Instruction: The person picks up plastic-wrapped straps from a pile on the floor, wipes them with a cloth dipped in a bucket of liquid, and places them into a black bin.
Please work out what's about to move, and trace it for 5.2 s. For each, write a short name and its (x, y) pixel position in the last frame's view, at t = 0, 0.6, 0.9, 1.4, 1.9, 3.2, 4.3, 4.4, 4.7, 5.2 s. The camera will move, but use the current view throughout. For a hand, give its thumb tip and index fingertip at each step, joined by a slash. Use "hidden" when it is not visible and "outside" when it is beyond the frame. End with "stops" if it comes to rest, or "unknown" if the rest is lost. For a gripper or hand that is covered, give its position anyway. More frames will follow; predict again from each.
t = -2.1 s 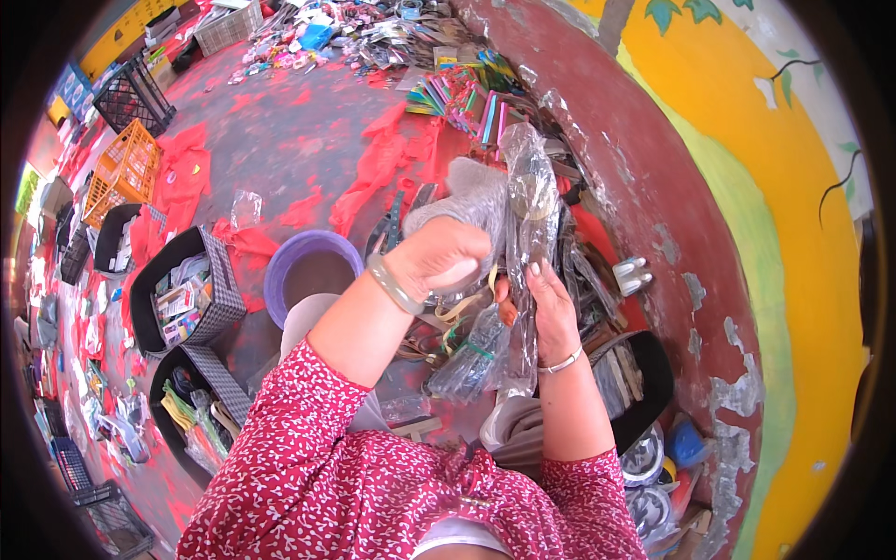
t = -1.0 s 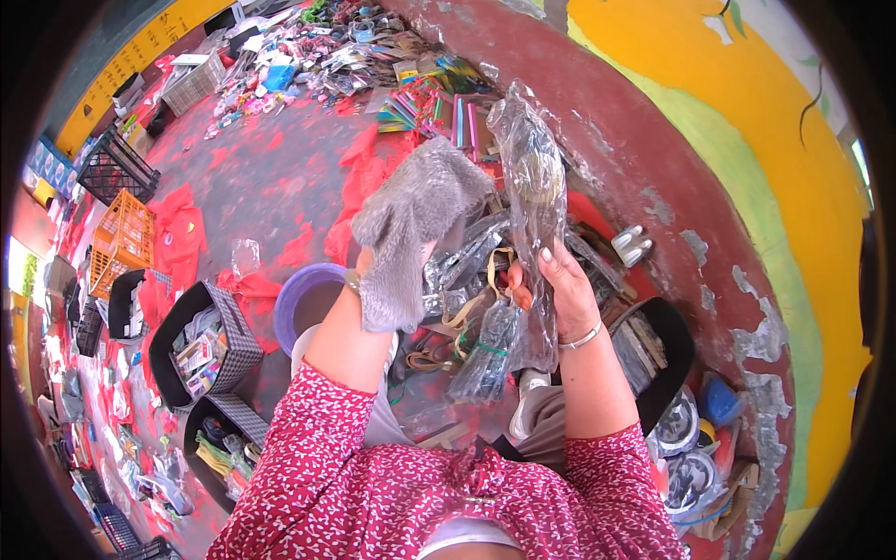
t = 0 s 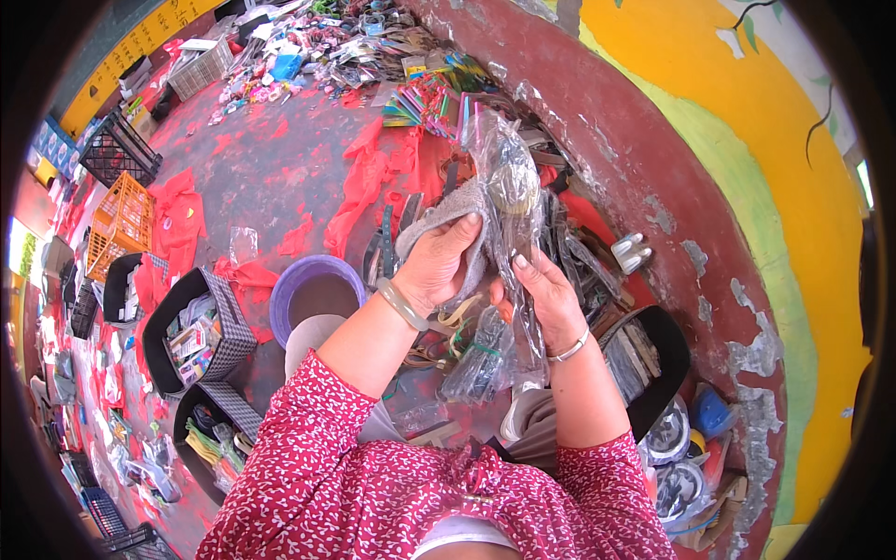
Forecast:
grey cloth: (455, 213) (436, 197) (422, 190) (415, 201) (408, 195) (413, 212) (347, 173) (377, 157) (500, 205) (447, 184)
plastic-wrapped brown belt: (515, 245) (486, 273) (474, 271) (464, 273) (462, 276) (465, 269) (499, 263) (514, 247) (482, 254) (459, 294)
left hand: (464, 206)/(498, 195) (459, 202)/(474, 189) (420, 172)/(442, 179) (397, 175)/(426, 183) (373, 170)/(405, 174) (407, 174)/(426, 179) (322, 142)/(348, 137) (372, 159)/(402, 139) (444, 229)/(485, 190) (376, 177)/(447, 159)
right hand: (524, 258)/(504, 254) (484, 288)/(482, 282) (479, 293)/(467, 288) (470, 300)/(464, 299) (478, 302)/(467, 302) (472, 301)/(476, 286) (512, 298)/(500, 291) (518, 278)/(507, 272) (496, 290)/(482, 284) (476, 307)/(452, 322)

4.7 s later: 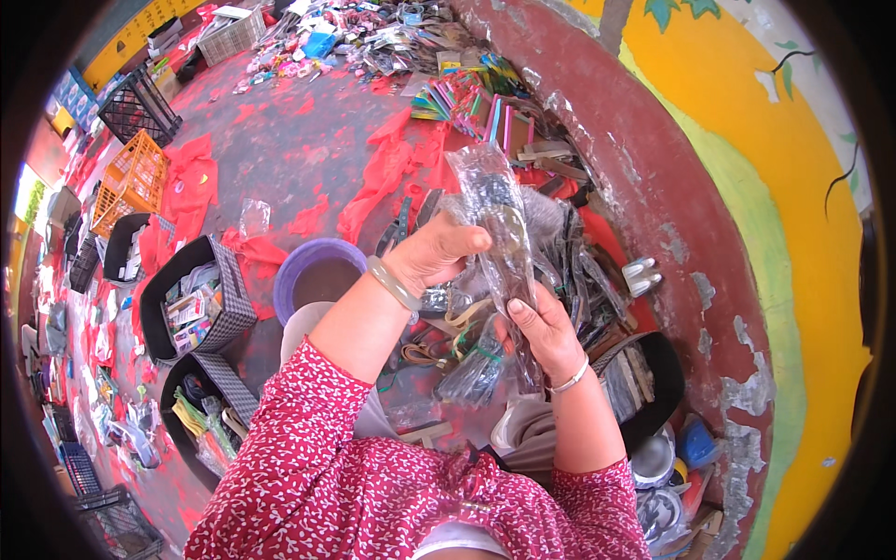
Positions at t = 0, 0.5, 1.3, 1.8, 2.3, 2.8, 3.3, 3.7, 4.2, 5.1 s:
grey cloth: (535, 217) (485, 189) (411, 172) (496, 229) (475, 232) (488, 229) (477, 255) (500, 291) (512, 309) (507, 346)
plastic-wrapped brown belt: (508, 263) (482, 301) (557, 253) (561, 259) (537, 254) (536, 251) (511, 289) (508, 339) (552, 293) (573, 317)
left hand: (480, 235)/(518, 199) (415, 172)/(485, 163) (394, 139)/(422, 140) (507, 247)/(533, 234) (486, 195)/(516, 196) (494, 213)/(520, 210) (517, 249)/(536, 251) (542, 299)/(555, 289) (554, 291)/(571, 292) (536, 332)/(549, 342)
right hand: (516, 300)/(501, 293) (494, 315)/(468, 328) (554, 296)/(539, 290) (553, 273)/(542, 250) (532, 276)/(519, 262) (537, 265)/(524, 256) (508, 280)/(508, 270) (571, 261)/(557, 242) (582, 253)/(558, 249) (633, 254)/(617, 256)

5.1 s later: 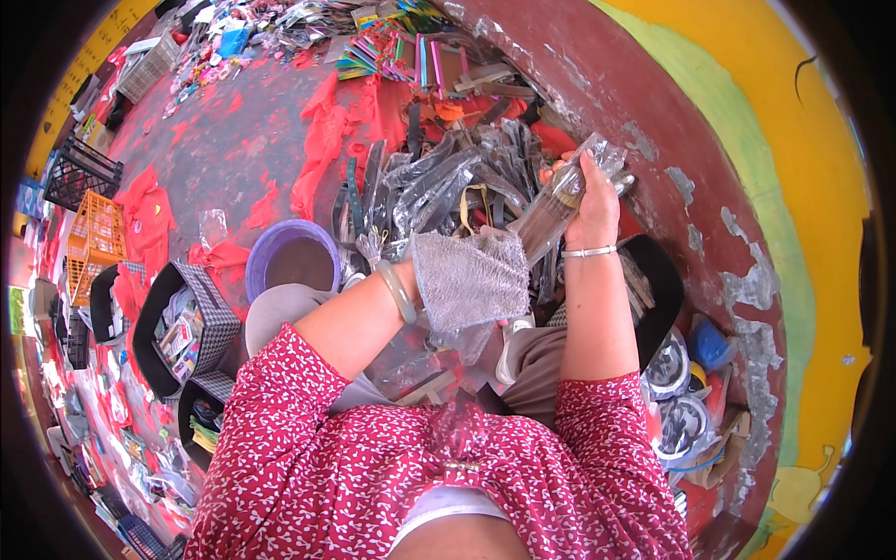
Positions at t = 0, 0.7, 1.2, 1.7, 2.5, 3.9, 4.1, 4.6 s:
grey cloth: (469, 279) (442, 290) (436, 272) (420, 225) (457, 242) (460, 260) (454, 258) (435, 250)
plastic-wrapped brown belt: (535, 232) (545, 235) (547, 210) (572, 224) (517, 193) (527, 218) (526, 225) (525, 236)
left hand: (497, 257)/(514, 265) (494, 299)/(484, 304) (480, 290)/(480, 263) (459, 234)/(458, 229) (504, 219)/(519, 203) (512, 274)/(517, 268) (503, 279)/(507, 273) (486, 282)/(506, 248)
right hand: (588, 151)/(571, 157) (631, 158)/(618, 157) (648, 153)/(618, 134) (640, 153)/(622, 161) (553, 141)/(524, 138) (583, 146)/(558, 150) (588, 143)/(564, 144) (577, 142)/(554, 142)

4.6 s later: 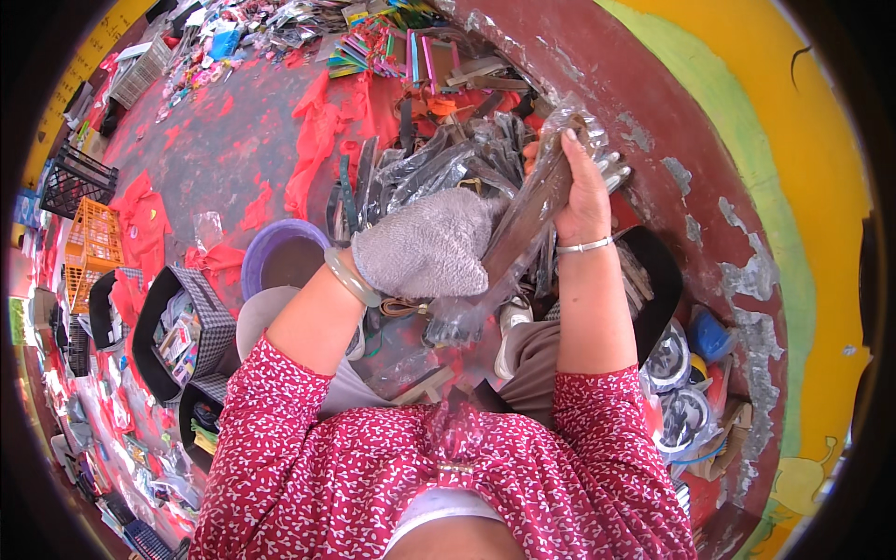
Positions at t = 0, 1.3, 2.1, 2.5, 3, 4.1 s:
grey cloth: (426, 246) (462, 278) (456, 265) (449, 271) (376, 175) (356, 176)
plastic-wrapped brown belt: (518, 231) (536, 227) (525, 192) (614, 175) (521, 157) (479, 186)
left hand: (479, 278)/(498, 244) (501, 310)/(500, 285) (503, 290)/(501, 269) (476, 287)/(468, 278) (425, 164)/(445, 133) (396, 172)/(386, 157)
right hand: (570, 134)/(546, 134) (598, 137)/(582, 138) (570, 142)/(526, 132) (643, 137)/(610, 145) (523, 187)/(509, 169) (487, 215)/(476, 200)

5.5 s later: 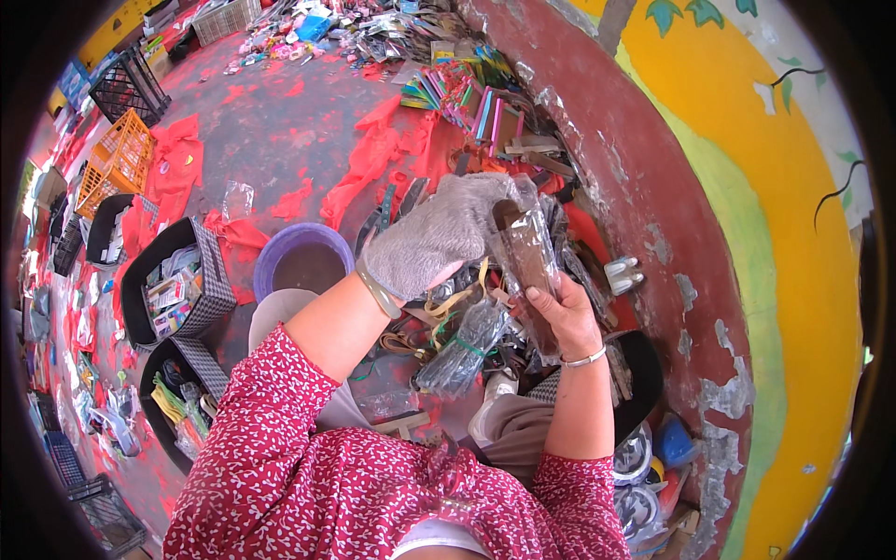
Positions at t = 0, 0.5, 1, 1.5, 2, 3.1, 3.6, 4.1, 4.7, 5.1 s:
grey cloth: (437, 232) (432, 243) (438, 241) (389, 183) (439, 242) (382, 186) (442, 240) (454, 250) (449, 245) (432, 231)
plastic-wrapped brown belt: (532, 266) (502, 286) (503, 277) (502, 292) (517, 292) (546, 287) (531, 273) (516, 276) (499, 283) (491, 273)
left hand: (497, 209)/(521, 190) (486, 250)/(504, 211) (482, 239)/(495, 212) (455, 190)/(451, 184) (502, 252)/(517, 212) (438, 194)/(416, 171) (490, 234)/(500, 215) (498, 248)/(510, 209) (486, 233)/(491, 211) (485, 221)/(487, 208)
right hand: (531, 290)/(525, 277) (499, 311)/(497, 284) (494, 290)/(490, 283) (506, 306)/(499, 302) (517, 312)/(501, 303) (552, 304)/(536, 294) (530, 280)/(520, 267) (510, 268)/(500, 268) (481, 286)/(476, 273) (478, 287)/(474, 278)

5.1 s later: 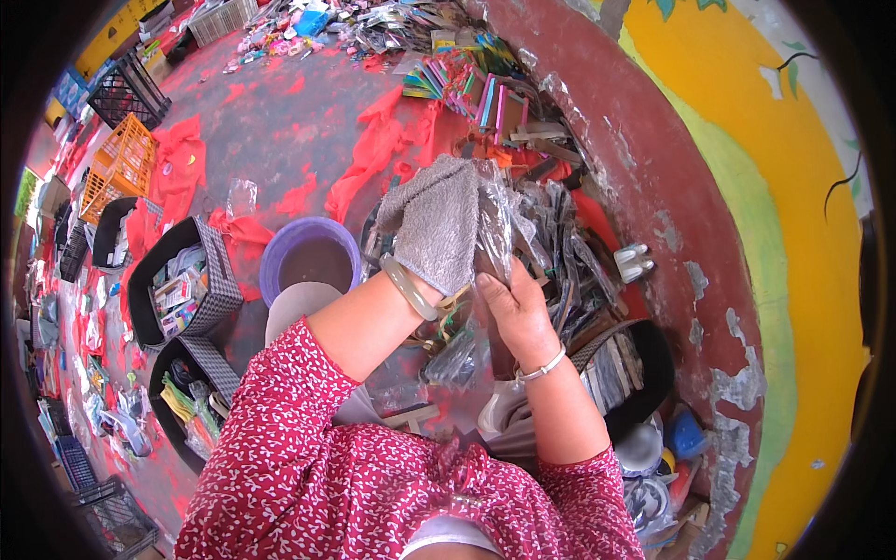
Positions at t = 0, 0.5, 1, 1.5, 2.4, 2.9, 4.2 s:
grey cloth: (434, 221) (426, 193) (438, 215) (387, 190) (409, 212) (426, 219) (464, 253)
plastic-wrapped brown belt: (496, 263) (527, 248) (490, 272) (477, 245) (479, 264) (492, 259) (536, 240)
left hand: (489, 209)/(490, 195) (477, 184)/(482, 165) (469, 197)/(463, 186) (438, 161)/(439, 155) (461, 196)/(460, 182) (477, 211)/(476, 193) (511, 255)/(525, 224)
right hand: (482, 278)/(478, 269) (517, 262)/(510, 262) (477, 292)/(481, 263) (529, 308)/(526, 274) (508, 329)/(519, 289) (484, 297)/(498, 279) (531, 251)/(520, 250)

